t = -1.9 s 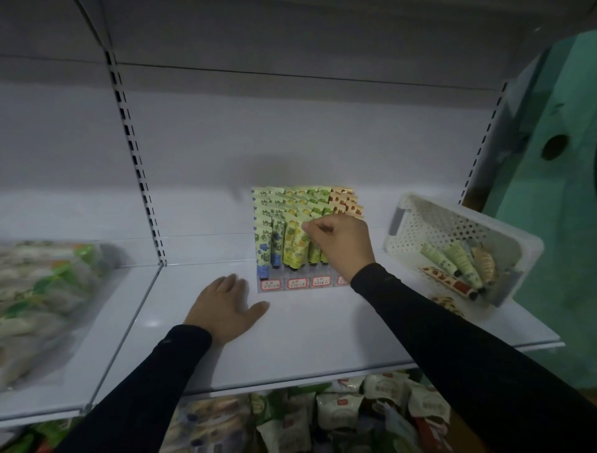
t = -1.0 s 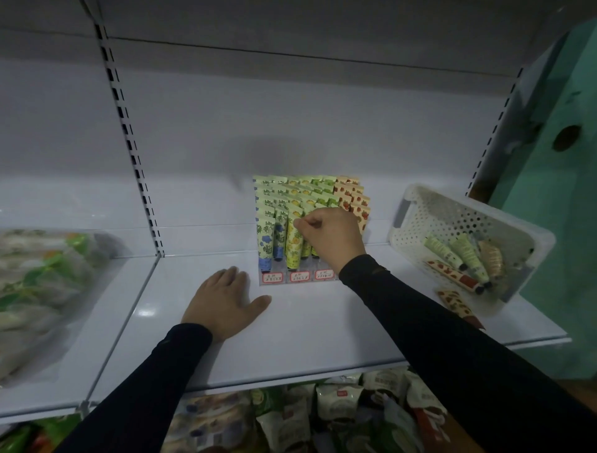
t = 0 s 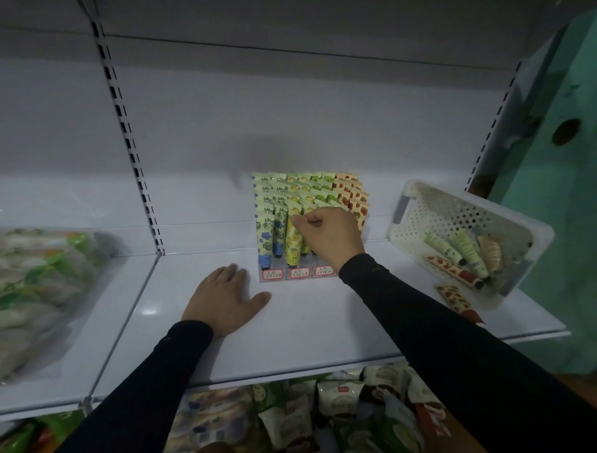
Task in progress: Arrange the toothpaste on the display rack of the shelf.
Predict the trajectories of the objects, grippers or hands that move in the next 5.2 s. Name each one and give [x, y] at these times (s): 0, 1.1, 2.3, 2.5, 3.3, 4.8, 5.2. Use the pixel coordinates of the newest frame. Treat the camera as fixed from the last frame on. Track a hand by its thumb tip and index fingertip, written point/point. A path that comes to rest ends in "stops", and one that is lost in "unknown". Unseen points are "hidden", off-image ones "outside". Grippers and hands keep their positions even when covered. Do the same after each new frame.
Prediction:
red and cream patterned tube: [453, 271] [453, 271] [453, 271] [453, 271] [453, 271] [436, 248] [401, 251]
red and cream patterned tube: [460, 305] [460, 305] [460, 305] [460, 305] [460, 305] [444, 286] [384, 288]
left hand: [267, 293]/[243, 292] [267, 293]/[243, 292] [268, 292]/[246, 285] [270, 292]/[247, 284] [267, 290]/[242, 292] [404, 302]/[415, 293] [353, 296]/[367, 281]
right hand: [294, 213]/[306, 232] [295, 217]/[300, 239] [295, 213]/[308, 237] [294, 212]/[310, 237] [305, 214]/[311, 237] [432, 258]/[439, 256] [393, 241]/[401, 247]

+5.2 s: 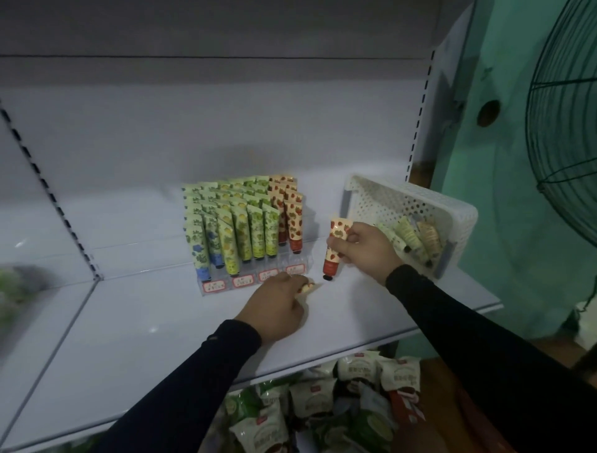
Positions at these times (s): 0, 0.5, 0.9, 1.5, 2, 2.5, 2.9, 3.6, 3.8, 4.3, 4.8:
red and cream patterned tube: [335, 248] [310, 231] [293, 212] [280, 224] [279, 223] [279, 225] [278, 225] [278, 224] [279, 230] stops
red and cream patterned tube: [307, 289] [252, 205] hidden hidden hidden hidden hidden hidden hidden [273, 179] [288, 192]
left hand: [295, 298]/[309, 280] [262, 204]/[257, 205] [286, 195]/[250, 177] [275, 196]/[244, 182] [276, 197]/[243, 184] [276, 196]/[245, 184] [275, 196]/[245, 186] [275, 195]/[245, 188] [276, 195]/[246, 188] [275, 196]/[276, 174] [295, 206]/[289, 197]
right hand: [329, 238]/[338, 243] [322, 204]/[319, 223] [305, 191]/[302, 202] [281, 204]/[285, 215] [286, 205]/[293, 222] [280, 204]/[292, 221] [281, 202]/[298, 222] [283, 199]/[283, 205] [291, 189]/[296, 204] [294, 168]/[293, 198] [302, 173]/[296, 178]

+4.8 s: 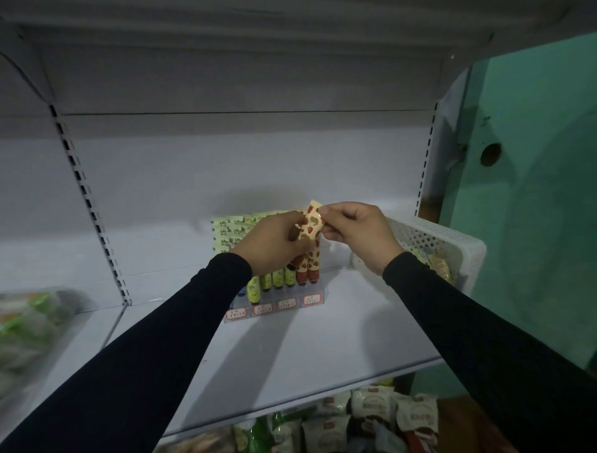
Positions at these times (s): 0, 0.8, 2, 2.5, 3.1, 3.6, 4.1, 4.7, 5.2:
red and cream patterned tube: [311, 227] [317, 262] [303, 268] stops
left hand: [316, 240]/[310, 231] [221, 312]/[193, 295] [230, 334]/[206, 332] [230, 334]/[206, 330] [230, 332]/[206, 331] [223, 323]/[203, 330] [335, 305]/[332, 291] [393, 294]/[386, 293] [397, 291]/[399, 277]
right hand: [323, 211]/[317, 215] [324, 242]/[321, 246] [305, 249]/[308, 259] [304, 246]/[309, 260] [309, 243]/[312, 261] [327, 249]/[326, 260] [375, 284]/[378, 280] [412, 305]/[418, 321] [418, 289]/[438, 263]

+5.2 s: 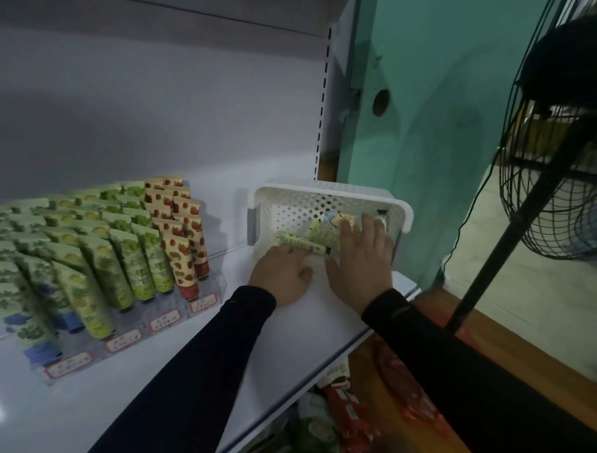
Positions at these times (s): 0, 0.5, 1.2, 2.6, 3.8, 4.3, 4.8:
red and cream patterned tube: [346, 223] hidden hidden hidden hidden [218, 318] [229, 305]
blue and pale green tube: hidden [346, 221] [330, 257] [335, 269] [221, 331] [175, 363] [158, 347]
pair of yellow and green tubes: [312, 239] [302, 248] [314, 249] [309, 279] [181, 358] [114, 372] [85, 374]
left hand: [308, 265]/[308, 248] [299, 274]/[299, 269] [321, 273]/[308, 260] [278, 282]/[277, 276] [239, 365]/[225, 336] [185, 386]/[182, 359] [186, 354]/[171, 333]
right hand: [330, 259]/[347, 226] [327, 251]/[338, 223] [321, 266]/[337, 252] [325, 278]/[342, 281] [223, 285]/[180, 315] [204, 311]/[216, 275] [223, 282]/[231, 285]

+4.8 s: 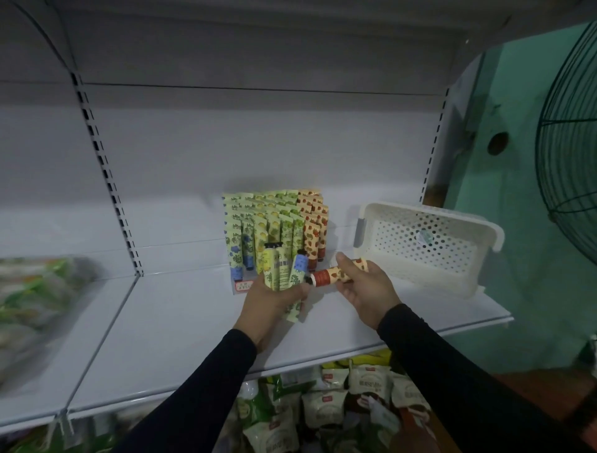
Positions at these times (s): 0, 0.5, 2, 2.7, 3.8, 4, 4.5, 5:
red and cream patterned tube: [337, 274] [321, 289] [325, 244] [325, 244] [324, 244] [324, 244] [325, 240] [326, 235]
blue and pale green tube: [297, 280] [278, 267] [213, 263] [217, 265] [216, 265] [216, 264] [240, 269] [261, 275]
pair of yellow and green tubes: [275, 268] [255, 257] [191, 260] [196, 261] [194, 262] [193, 261] [217, 255] [215, 258]
left hand: [311, 288]/[304, 276] [294, 273]/[284, 258] [219, 265]/[209, 264] [224, 267]/[215, 264] [224, 267]/[213, 264] [225, 266]/[213, 263] [252, 273]/[246, 262] [250, 281]/[246, 268]
right hand: [338, 254]/[341, 260] [317, 282]/[313, 280] [332, 224]/[328, 230] [330, 224]/[327, 231] [329, 224]/[326, 229] [331, 221]/[328, 226] [287, 233]/[285, 230] [279, 268]/[281, 265]

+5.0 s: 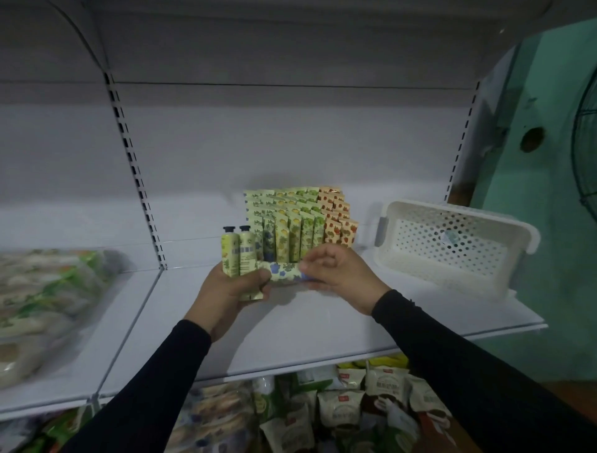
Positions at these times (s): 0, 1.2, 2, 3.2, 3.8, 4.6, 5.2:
blue and pale green tube: [283, 272] [270, 237] [269, 250] stops
pair of yellow and green tubes: [238, 253] [222, 217] [229, 217] stops
left hand: [272, 277]/[267, 264] [245, 214]/[238, 227] [251, 219]/[246, 229] [250, 218]/[245, 227] [252, 219]/[248, 227] [254, 222]/[250, 226] [251, 224]/[249, 227]
right hand: [300, 265]/[302, 262] [277, 214]/[277, 210] [272, 225]/[282, 241] [269, 227]/[283, 237] [270, 229]/[276, 237] [269, 226]/[281, 240] [268, 227]/[281, 240]

